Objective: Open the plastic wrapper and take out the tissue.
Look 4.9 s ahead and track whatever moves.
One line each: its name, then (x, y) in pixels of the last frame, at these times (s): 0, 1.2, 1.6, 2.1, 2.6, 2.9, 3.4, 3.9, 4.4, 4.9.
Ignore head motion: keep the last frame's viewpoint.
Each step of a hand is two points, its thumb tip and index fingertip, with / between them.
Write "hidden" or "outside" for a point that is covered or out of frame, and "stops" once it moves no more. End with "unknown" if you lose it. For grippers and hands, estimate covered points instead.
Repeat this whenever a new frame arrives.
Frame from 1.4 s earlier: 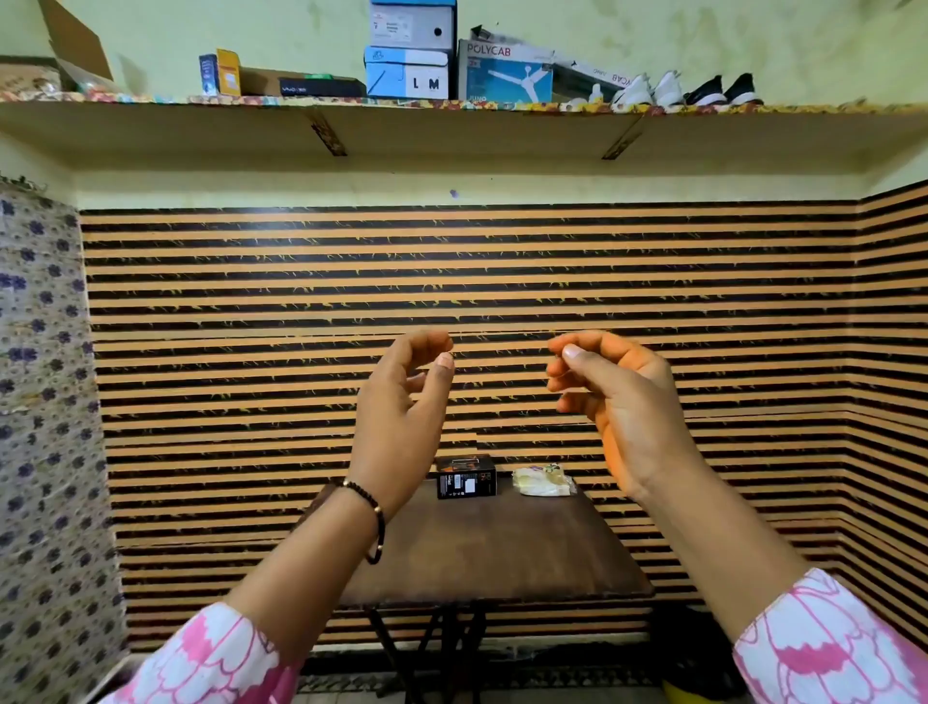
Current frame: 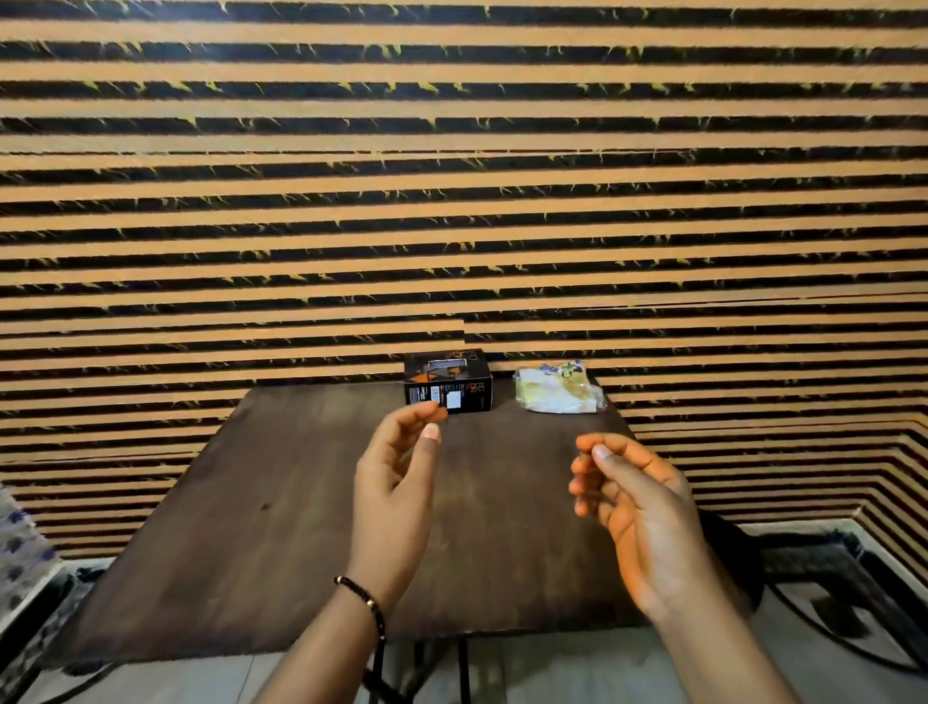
clear printed plastic wrapper: (557, 388) (557, 388) (557, 388) (552, 389) (537, 440) (533, 470) (529, 466) (533, 478) (537, 490) (538, 494)
stack of white tissues with orange border: (555, 390) (555, 390) (555, 390) (551, 392) (535, 443) (532, 474) (530, 475) (537, 488) (544, 497) (545, 502)
left hand: (433, 429)/(444, 406) (505, 376)/(501, 366) (523, 380)/(513, 375) (538, 399)/(529, 392) (515, 460)/(507, 451) (503, 501)/(503, 487) (533, 488)/(522, 447) (550, 515)/(530, 469) (559, 501)/(557, 460) (560, 504)/(555, 462)
right hand: (591, 454)/(575, 449) (570, 384)/(562, 378) (580, 389)/(584, 381) (577, 403)/(587, 394) (579, 469)/(580, 457) (584, 499)/(584, 491) (551, 473)/(554, 457) (559, 477)/(571, 480) (565, 481)/(568, 483) (565, 485)/(563, 479)

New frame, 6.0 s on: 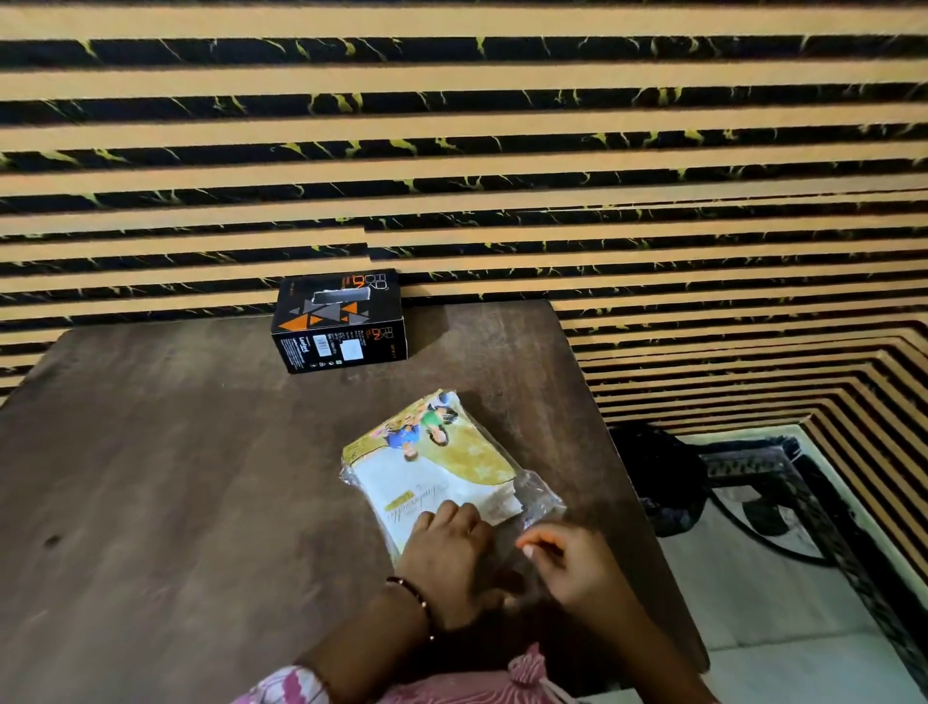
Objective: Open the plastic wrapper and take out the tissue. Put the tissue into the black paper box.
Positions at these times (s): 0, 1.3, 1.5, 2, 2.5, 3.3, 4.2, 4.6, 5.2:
clear printed plastic wrapper: (435, 472) (466, 490) (466, 489) (469, 492) (457, 504) (441, 498) (382, 514) (394, 503) (365, 501)
stack of white tissues with orange border: (431, 475) (451, 483) (451, 483) (454, 491) (444, 505) (459, 495) (504, 478) (572, 464) (538, 469)
left hand: (508, 588)/(485, 538) (393, 464)/(381, 428) (388, 471)/(378, 431) (368, 474)/(371, 460) (357, 491)/(355, 496) (383, 471)/(365, 418) (385, 525)/(369, 472) (385, 528)/(362, 470) (374, 506)/(333, 473)
right hand: (524, 546)/(512, 542) (467, 518)/(466, 506) (472, 511)/(462, 505) (459, 493)/(435, 493) (455, 479)/(443, 486) (452, 507)/(449, 489) (511, 484)/(504, 467) (564, 479)/(548, 478) (504, 506)/(495, 533)

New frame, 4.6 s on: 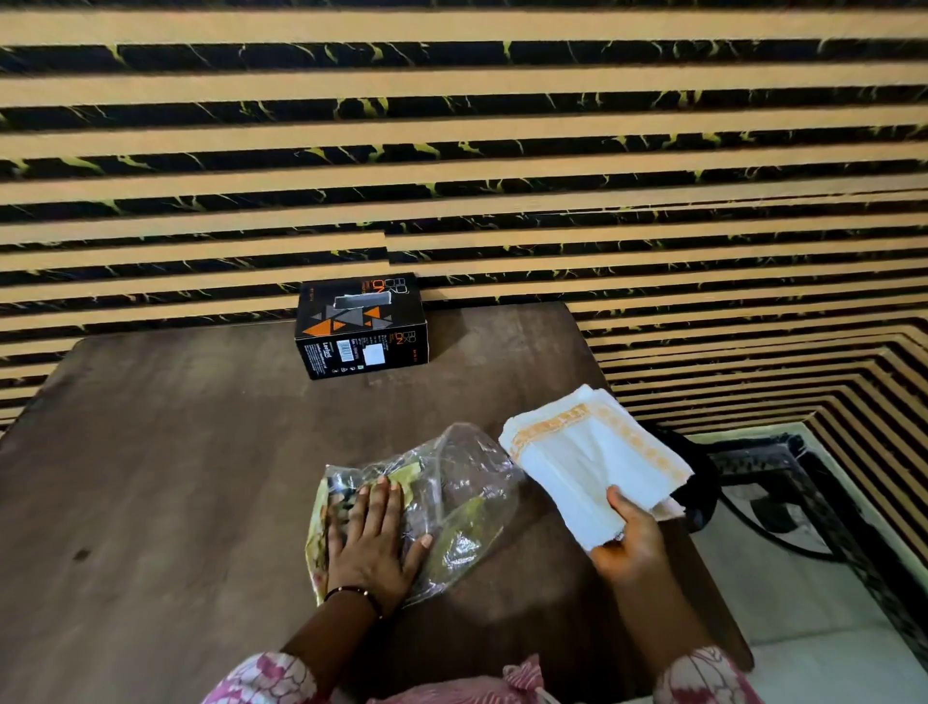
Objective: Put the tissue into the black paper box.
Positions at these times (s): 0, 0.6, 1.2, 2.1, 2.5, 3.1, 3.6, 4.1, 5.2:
clear printed plastic wrapper: (418, 508) (389, 506) (366, 521) (124, 546) (113, 543) (55, 562) stops
stack of white tissues with orange border: (596, 464) (563, 471) (582, 474) stops
black paper box with orange triangles: (361, 325) (361, 325) (361, 325) (361, 325) (361, 325) (361, 325) (362, 320) (335, 397) (320, 493)
left hand: (426, 533)/(393, 476) (410, 512)/(364, 479) (358, 570)/(338, 566) (25, 603)/(11, 553) (56, 549)/(46, 524) (293, 372)/(270, 346) (313, 352)/(298, 338) (262, 442)/(255, 425) (332, 471)/(304, 421)
right hand: (600, 480)/(581, 480) (543, 508)/(532, 536) (387, 590)/(395, 530) (90, 577)/(103, 517) (133, 505)/(143, 525) (381, 360)/(390, 344) (408, 336)/(420, 318) (410, 447)/(404, 405) (414, 486)/(406, 448)

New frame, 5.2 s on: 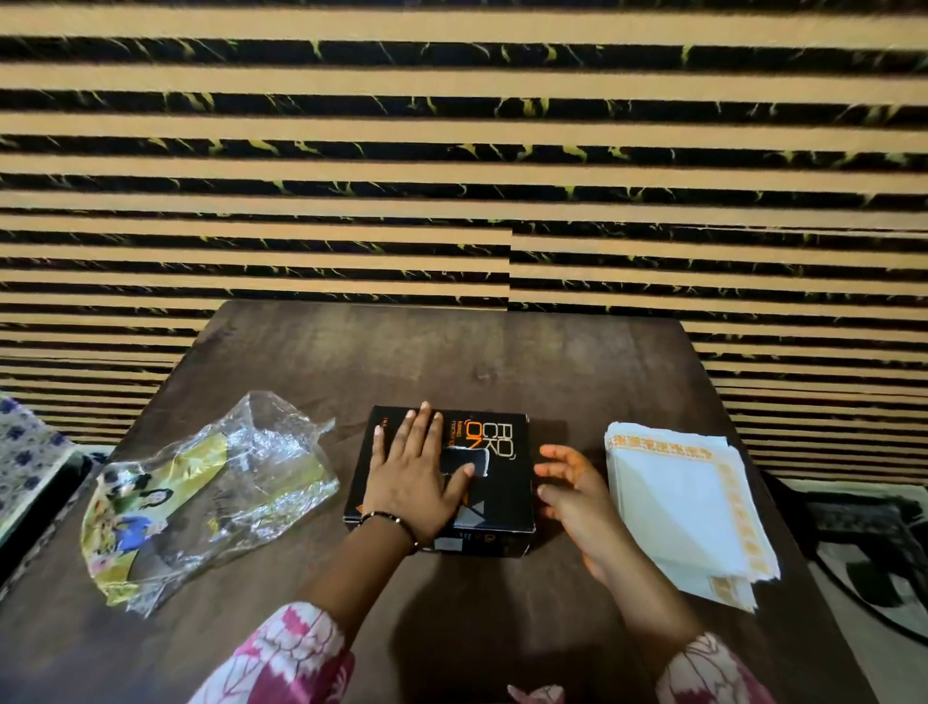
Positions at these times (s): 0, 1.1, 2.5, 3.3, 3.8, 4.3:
black paper box with orange triangles: (442, 478) (441, 479) (436, 467) (436, 469) (429, 468) (427, 465)
left hand: (468, 461)/(436, 407) (470, 461)/(438, 408) (462, 446)/(431, 396) (551, 502)/(510, 422) (522, 537)/(511, 427) (513, 543)/(512, 426)
right hand: (539, 489)/(534, 450) (529, 487)/(523, 463) (587, 509)/(580, 488) (550, 568)/(515, 555) (544, 472)/(544, 439) (515, 443)/(495, 420)

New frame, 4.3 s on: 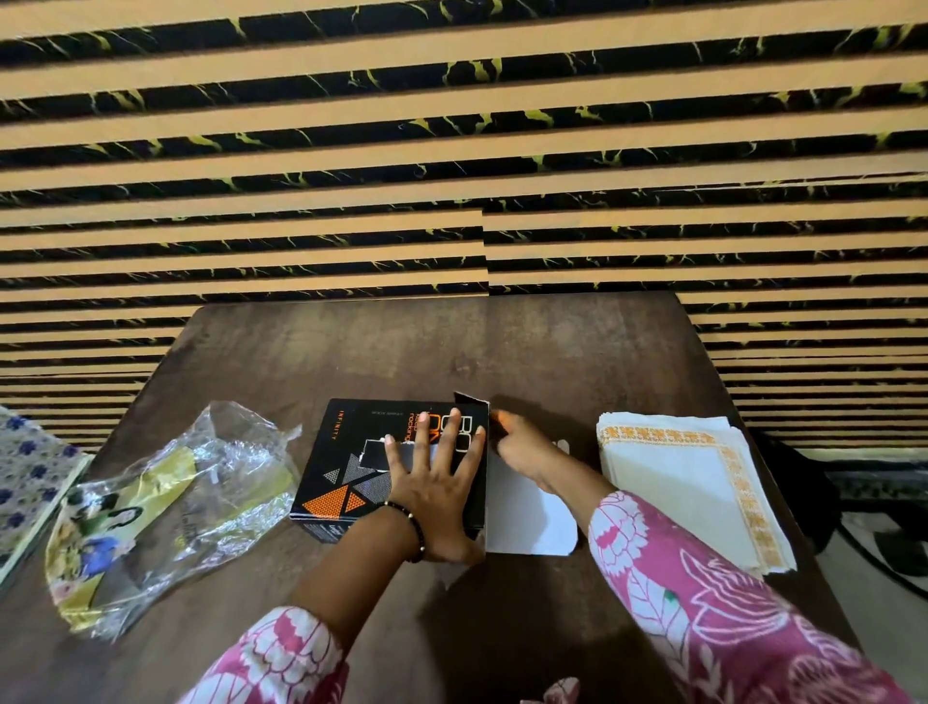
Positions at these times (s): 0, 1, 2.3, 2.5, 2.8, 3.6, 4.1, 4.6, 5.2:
stack of white tissues with orange border: (692, 486) (686, 498) (665, 465) (675, 487) (691, 495) (708, 501) (680, 502) (598, 467) (580, 495)
black paper box with orange triangles: (392, 472) (406, 479) (410, 481) (410, 481) (410, 481) (410, 481) (410, 481) (410, 483) (410, 495)
left hand: (485, 550)/(481, 424) (532, 472)/(480, 396) (559, 387)/(643, 399) (604, 415)/(656, 423) (677, 457)/(670, 443) (674, 468)/(668, 424) (630, 453)/(629, 423) (474, 474)/(445, 411) (477, 500)/(454, 424)
right hand: (490, 440)/(470, 415) (627, 528)/(659, 455) (774, 531)/(826, 474) (806, 489)/(701, 470) (754, 519)/(710, 482) (793, 555)/(717, 497) (727, 529)/(699, 512) (633, 479)/(630, 454) (606, 504)/(602, 468)

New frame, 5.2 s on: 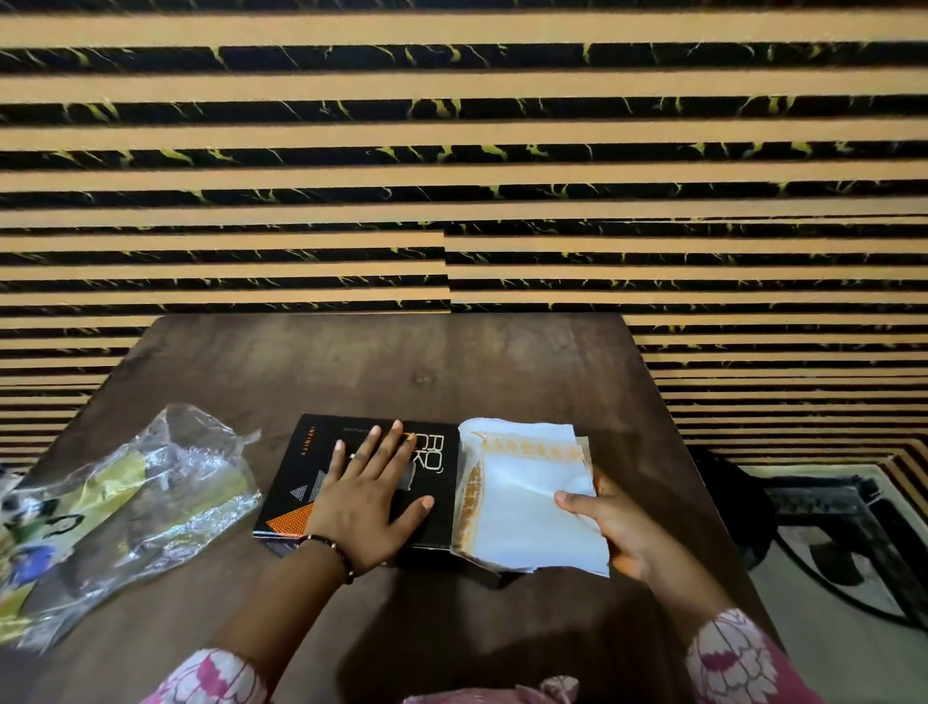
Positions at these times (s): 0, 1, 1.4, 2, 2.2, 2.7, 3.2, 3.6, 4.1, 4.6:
stack of white tissues with orange border: (528, 494) (497, 494) (501, 496) (496, 507) (491, 501) (487, 500) (475, 490) (473, 489) (464, 487) hidden
right hand: (550, 500)/(548, 468) (511, 492)/(509, 470) (522, 477)/(519, 463) (519, 500)/(511, 455) (505, 470)/(502, 456) (480, 441)/(492, 472) (480, 515)/(476, 496) (476, 453)/(471, 458) (470, 467)/(453, 469) (459, 499)/(435, 482)

